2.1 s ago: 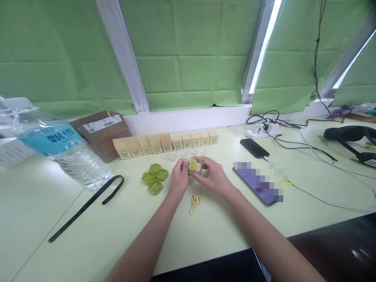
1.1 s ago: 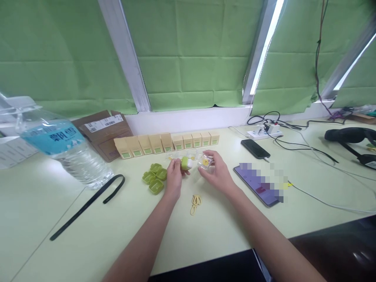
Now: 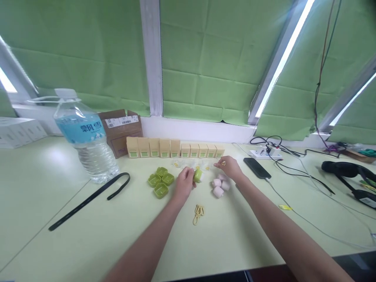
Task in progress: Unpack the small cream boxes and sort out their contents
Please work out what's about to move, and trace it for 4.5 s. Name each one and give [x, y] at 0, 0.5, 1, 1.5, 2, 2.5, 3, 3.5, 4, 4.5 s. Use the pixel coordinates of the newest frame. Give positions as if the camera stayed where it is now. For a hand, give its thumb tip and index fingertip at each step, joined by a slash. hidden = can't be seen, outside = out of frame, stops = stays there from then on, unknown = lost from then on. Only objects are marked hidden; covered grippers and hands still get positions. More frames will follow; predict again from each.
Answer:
small white egg-shaped piece: [202, 177] [203, 178] [203, 179] [201, 177] [207, 176] [207, 177] [206, 176] [208, 173] stops
left hand: [194, 169]/[193, 177] [195, 169]/[194, 177] [196, 169]/[194, 177] [195, 167]/[192, 174] [199, 168]/[195, 170] [205, 173]/[202, 168] [205, 173]/[203, 168] [205, 174]/[204, 167] [208, 178]/[210, 170] [208, 179]/[211, 169]
right hand: [215, 164]/[218, 166] [214, 163]/[215, 164] [214, 165]/[210, 161] [198, 185]/[201, 166] [201, 180]/[204, 169] [207, 177]/[205, 170] [203, 179]/[204, 169] [209, 175]/[205, 166] [209, 173]/[205, 167] [210, 173]/[203, 170]

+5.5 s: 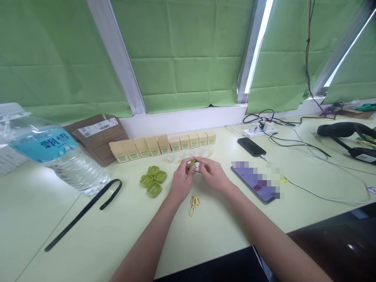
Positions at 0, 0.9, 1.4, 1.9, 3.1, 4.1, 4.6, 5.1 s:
small white egg-shaped piece: [197, 166] [198, 163] [215, 156] [220, 168] hidden hidden hidden [227, 167]
right hand: [200, 165]/[191, 159] [195, 167]/[194, 159] [213, 157]/[212, 148] [223, 163]/[221, 156] [201, 167]/[198, 161] [200, 166]/[198, 165] stops

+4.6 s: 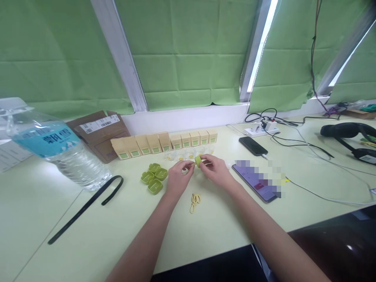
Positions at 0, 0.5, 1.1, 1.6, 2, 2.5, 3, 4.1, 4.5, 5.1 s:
small green plastic base: [198, 161] [198, 160] [196, 163] [197, 162] [196, 163] [196, 166] [196, 167] [192, 164] [188, 166] [193, 170]
yellow loop strap: [191, 163] [191, 163] [191, 163] [192, 163] [198, 164] [206, 166] [207, 165] [209, 154] [197, 190] [197, 198]
left hand: [193, 166]/[194, 164] [193, 167]/[195, 166] [192, 167]/[194, 167] [193, 166]/[195, 164] [192, 167]/[194, 164] [197, 173]/[200, 158] [198, 173]/[201, 160] [196, 170]/[194, 159] [193, 173]/[189, 161] [196, 176]/[196, 167]
right hand: [200, 164]/[198, 161] [199, 165]/[197, 162] [197, 167]/[195, 165] [200, 161]/[197, 164] [200, 164]/[196, 163] [200, 166]/[197, 167] [200, 167]/[199, 167] [212, 155]/[208, 155] [202, 186]/[198, 191] [202, 179]/[198, 184]

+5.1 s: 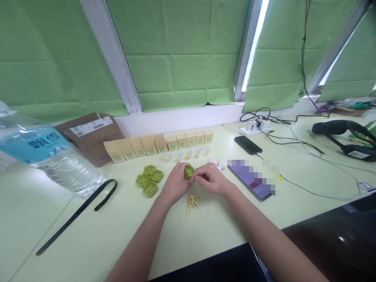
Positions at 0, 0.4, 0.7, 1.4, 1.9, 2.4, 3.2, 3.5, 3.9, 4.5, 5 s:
small green plastic base: [189, 172] [175, 184] [165, 187] [160, 187] [156, 187] stops
small cream box with green label: [172, 143] [172, 143] [172, 143] [172, 143] [172, 143] [172, 143] [172, 138] [174, 136] [180, 145] [191, 165] [190, 162]
left hand: [192, 177]/[191, 168] [175, 189]/[173, 186] [166, 190]/[165, 186] [164, 184]/[165, 187] [185, 158]/[187, 154] [177, 142]/[179, 137] [174, 139]/[171, 135] [178, 135]/[172, 128] unknown
right hand: [197, 181]/[193, 186] [197, 180]/[192, 185] [197, 180]/[192, 185] [197, 181]/[192, 187] [197, 181]/[193, 188] [196, 182]/[194, 188] [197, 180]/[194, 186] [198, 176]/[196, 182] [204, 155]/[202, 149] [191, 174]/[190, 157] [195, 165]/[196, 149]

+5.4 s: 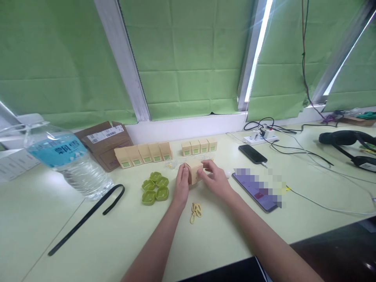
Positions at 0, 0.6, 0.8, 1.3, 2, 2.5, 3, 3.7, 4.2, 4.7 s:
small cream box with green label: [195, 173] [188, 170] [188, 170] [189, 172] [192, 174] [192, 175] [192, 175] [193, 176] [193, 176] [190, 174]
left hand: [187, 167]/[191, 165] [189, 168]/[181, 162] [190, 168]/[185, 163] [192, 168]/[187, 164] [190, 167]/[190, 165] [189, 167]/[190, 167] [189, 167]/[191, 168] [190, 168]/[192, 169] [189, 168]/[193, 170] [183, 166]/[188, 170]
right hand: [200, 171]/[199, 165] [197, 174]/[196, 162] [199, 173]/[196, 165] [199, 176]/[198, 166] [201, 177]/[196, 166] [201, 178]/[196, 169] [202, 178]/[196, 170] [204, 179]/[197, 170] stops

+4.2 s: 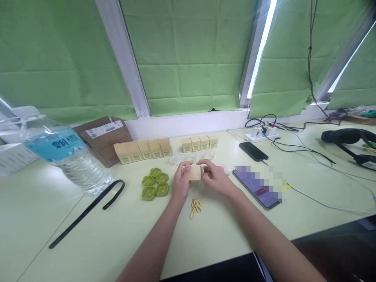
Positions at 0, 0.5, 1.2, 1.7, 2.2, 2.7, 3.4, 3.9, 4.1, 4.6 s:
small cream box with green label: [193, 172] [190, 170] [185, 169] [185, 169] [185, 171] [185, 172] [184, 171] [184, 171] [186, 171] [191, 174]
left hand: [189, 164]/[192, 166] [183, 162]/[188, 167] [178, 162]/[181, 163] [178, 163]/[181, 164] [180, 164]/[183, 165] [181, 164]/[183, 166] [179, 163]/[182, 165] [179, 163]/[182, 164] [181, 164]/[184, 163] [186, 168]/[186, 157]
right hand: [205, 176]/[197, 167] [205, 173]/[199, 167] [202, 170]/[195, 170] [201, 171]/[195, 170] [202, 168]/[200, 172] [199, 172]/[194, 176] [201, 170]/[193, 166] [203, 166]/[195, 163] [202, 165]/[194, 163] [199, 173]/[193, 171]

